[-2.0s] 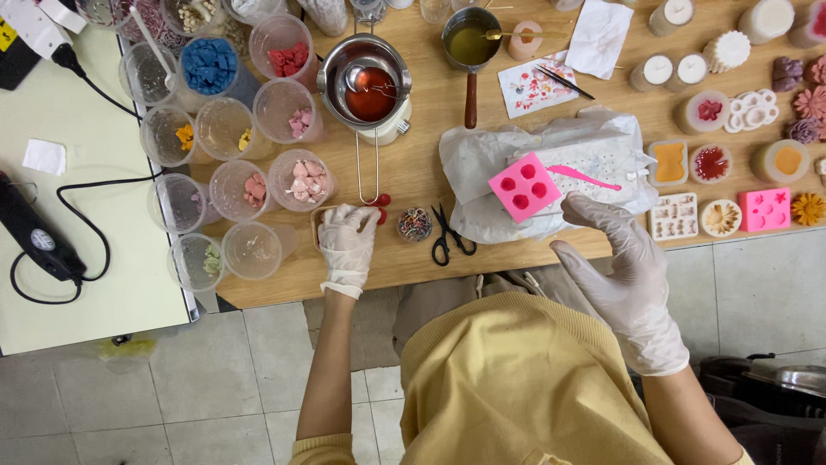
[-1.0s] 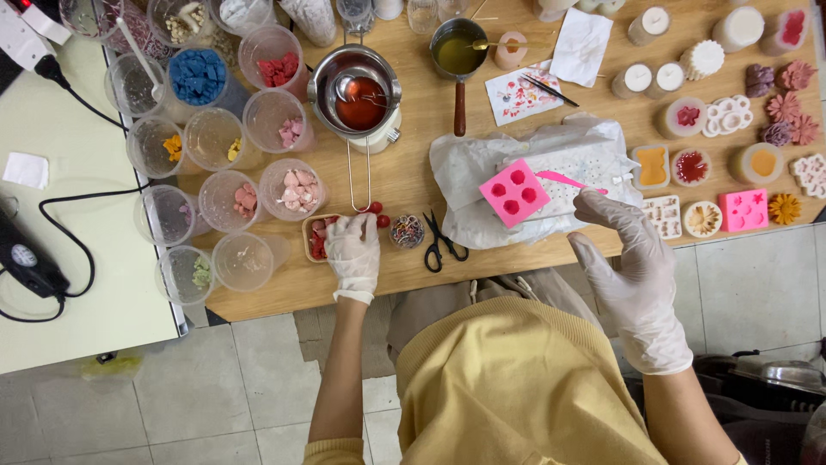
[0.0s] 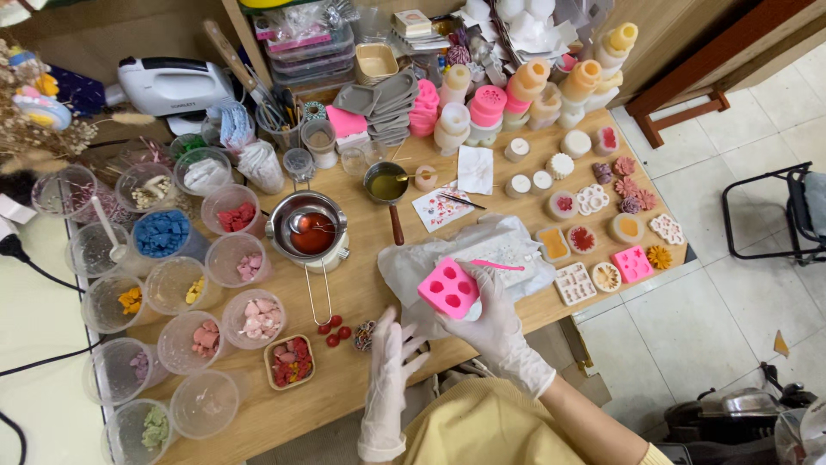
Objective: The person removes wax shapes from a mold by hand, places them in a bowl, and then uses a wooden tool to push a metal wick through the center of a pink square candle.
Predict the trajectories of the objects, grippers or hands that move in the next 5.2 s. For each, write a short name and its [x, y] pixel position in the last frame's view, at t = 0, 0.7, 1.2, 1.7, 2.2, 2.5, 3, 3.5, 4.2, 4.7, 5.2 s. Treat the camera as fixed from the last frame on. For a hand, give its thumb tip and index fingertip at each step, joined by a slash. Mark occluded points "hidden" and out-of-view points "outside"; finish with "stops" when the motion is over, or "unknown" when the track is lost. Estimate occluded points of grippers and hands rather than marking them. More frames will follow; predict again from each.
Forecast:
pink four-cavity silicone mold: [449, 288] [389, 293] [362, 304] [362, 310] [341, 314] [328, 313] [318, 316] [245, 318] [214, 233] [203, 237] [257, 279]
thin pink plastic spatula: [498, 266] [487, 268] [495, 261] [371, 311] [338, 310] [328, 314] [333, 314] [276, 191] [250, 188] [263, 166] [350, 178]
left hand: [392, 330]/[395, 311] [348, 290]/[386, 268] [314, 297]/[359, 283] [328, 301]/[353, 298] [309, 310]/[326, 288] [298, 311]/[310, 290] [284, 309]/[300, 293] [195, 320]/[223, 292] [169, 236]/[197, 211] [158, 238]/[186, 211] [169, 282]/[219, 237]
right hand: [438, 316]/[462, 263] [487, 274]/[491, 268] [501, 266]/[504, 255] [404, 311]/[391, 299] [364, 312]/[347, 302] [344, 317]/[341, 304] [340, 313]/[338, 307] [285, 195]/[282, 191] [267, 186]/[252, 187] [274, 173]/[263, 163] [359, 188]/[356, 177]

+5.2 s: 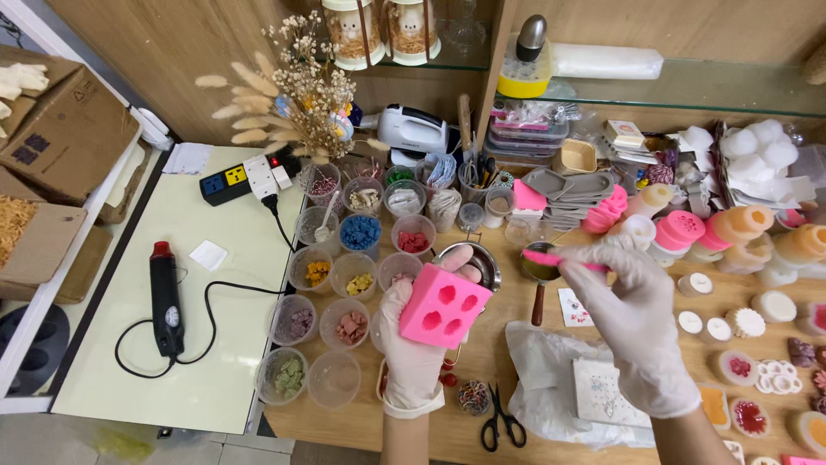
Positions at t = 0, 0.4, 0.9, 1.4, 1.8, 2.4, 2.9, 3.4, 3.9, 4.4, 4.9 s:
pink four-cavity silicone mold: [444, 307] [471, 367] [483, 393] [467, 392] [464, 387] [479, 365] [470, 361] [393, 287] [400, 256] [397, 254] [430, 271]
thin pink plastic spatula: [563, 262] [545, 385] [541, 397] [539, 406] [496, 398] [515, 383] [543, 347] [472, 242] [430, 228] [460, 230] [507, 234]
left hand: [400, 283]/[441, 266] [405, 351]/[458, 303] [457, 383]/[482, 343] [436, 381]/[475, 347] [432, 377]/[467, 340] [420, 345]/[468, 313] [439, 332]/[473, 311] [367, 276]/[384, 267] [376, 244]/[385, 241] [374, 242]/[384, 238] [403, 249]/[433, 236]
right hand: [565, 273]/[565, 263] [571, 400]/[563, 372] [549, 431]/[538, 392] [517, 407]/[510, 402] [503, 404]/[489, 405] [529, 391]/[514, 392] [546, 355]/[536, 351] [479, 242]/[474, 240] [444, 234]/[433, 224] [460, 233]/[453, 222] [521, 245]/[522, 232]

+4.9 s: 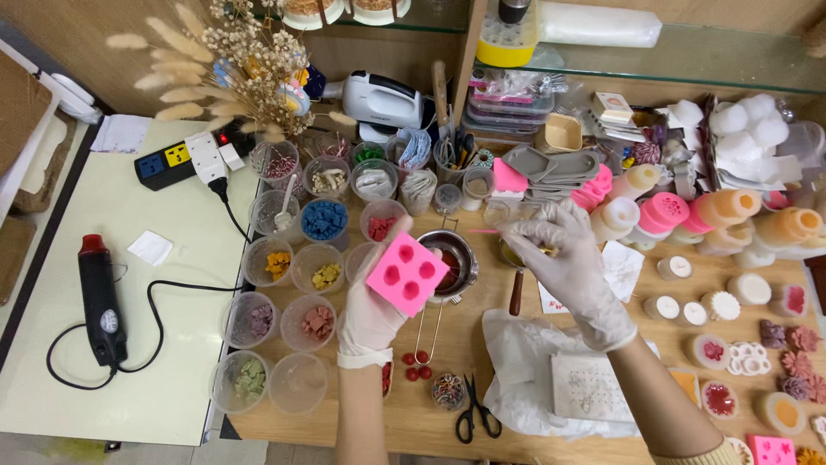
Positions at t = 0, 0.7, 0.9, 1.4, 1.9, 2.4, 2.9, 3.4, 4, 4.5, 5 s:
pink four-cavity silicone mold: [407, 274] [467, 353] [466, 358] [459, 358] [451, 360] [455, 368] [444, 366] [441, 366] [437, 361] [412, 331] [370, 243]
thin pink plastic spatula: [493, 231] hidden hidden hidden [533, 373] hidden hidden hidden [467, 357] [489, 307] [409, 214]
left hand: [375, 250]/[409, 234] [418, 305]/[468, 310] [430, 312]/[472, 312] [430, 312]/[458, 308] [422, 314]/[444, 311] [431, 330]/[485, 325] [427, 332]/[469, 324] [407, 345]/[452, 319] [408, 347]/[442, 320] [388, 311]/[409, 293] [346, 232]/[368, 219]
right hand: [508, 243]/[510, 229] [543, 384]/[530, 351] [535, 385]/[529, 371] [519, 390]/[525, 378] [531, 388]/[532, 368] [515, 395]/[526, 386] [502, 390]/[496, 368] [501, 393]/[503, 373] [478, 362]/[467, 356] [502, 310]/[491, 312] [421, 220]/[411, 209]

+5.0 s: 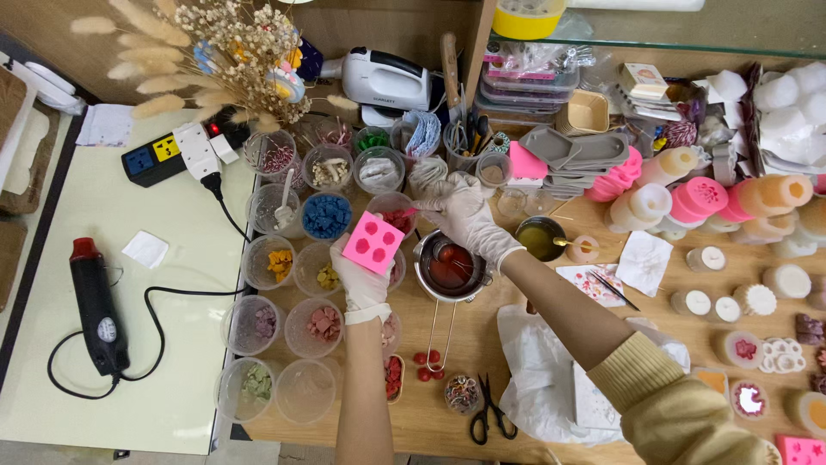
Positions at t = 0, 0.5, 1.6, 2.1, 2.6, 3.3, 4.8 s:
pink four-cavity silicone mold: [373, 243] [372, 241] [490, 362] [482, 378] [494, 384] [482, 375] [366, 232]
thin pink plastic spatula: [414, 211] [435, 209] hidden hidden hidden hidden [425, 205]
left hand: [347, 232]/[370, 217] [345, 232]/[369, 216] [437, 342]/[481, 312] [435, 346]/[483, 326] [443, 353]/[488, 333] [443, 351]/[479, 323] [335, 223]/[357, 212]
right hand: [427, 217]/[416, 205] [449, 220]/[442, 210] [507, 421]/[513, 417] [524, 459]/[513, 431] [536, 462]/[530, 427] [524, 443]/[525, 422] [423, 213]/[417, 204]

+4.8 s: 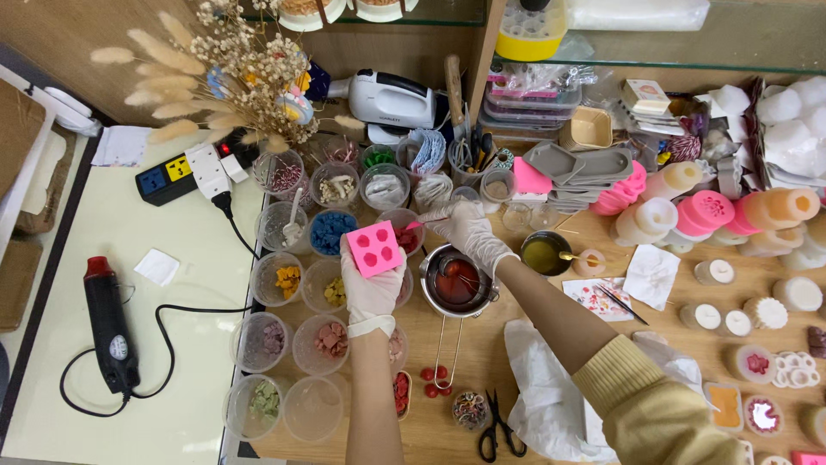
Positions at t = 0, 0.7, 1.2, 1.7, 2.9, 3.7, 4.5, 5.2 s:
pink four-cavity silicone mold: [374, 248] [384, 251] [414, 328] [463, 403] [477, 411] [485, 419] [458, 422] [460, 420]
thin pink plastic spatula: [431, 221] [473, 204] [520, 358] [550, 435] [560, 399] outside hidden hidden
left hand: [343, 240]/[365, 229] [349, 241]/[374, 229] [357, 306]/[411, 280] [393, 374]/[463, 331] [441, 367]/[479, 355] [437, 378]/[493, 370] [412, 389]/[461, 364] [413, 423]/[453, 360]
right hand: [430, 229]/[423, 220] [479, 214]/[476, 202] [537, 360]/[544, 347] [573, 458]/[580, 445] [564, 412]/[550, 407] outside outside outside

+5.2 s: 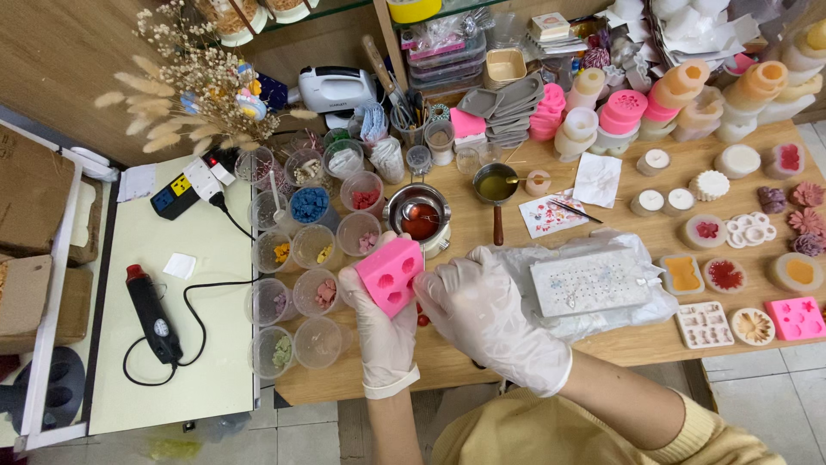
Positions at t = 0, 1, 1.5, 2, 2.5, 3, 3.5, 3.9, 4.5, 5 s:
pink four-cavity silicone mold: [390, 275] [370, 278] [374, 269] [366, 251] [339, 201] [346, 189] stops
thin pink plastic spatula: hidden [434, 279] [413, 280] [428, 244] [398, 167] [380, 168] [387, 152] [379, 160] [367, 172] hidden
left hand: [345, 274]/[383, 239] [320, 280]/[361, 232] [328, 277]/[361, 232] [326, 264]/[352, 229] [308, 206]/[330, 186] [316, 196]/[331, 180] [314, 194]/[329, 179] [313, 195]/[326, 179] [312, 198]/[325, 182] [316, 201]/[329, 184]
right hand: [424, 291]/[428, 284] [423, 285]/[418, 292] [419, 278]/[414, 283] [436, 247]/[432, 256] [404, 168]/[405, 170] [383, 168]/[386, 164] [391, 150]/[399, 148] [372, 150]/[374, 144] [371, 167]/[378, 163] [381, 158]/[383, 151]

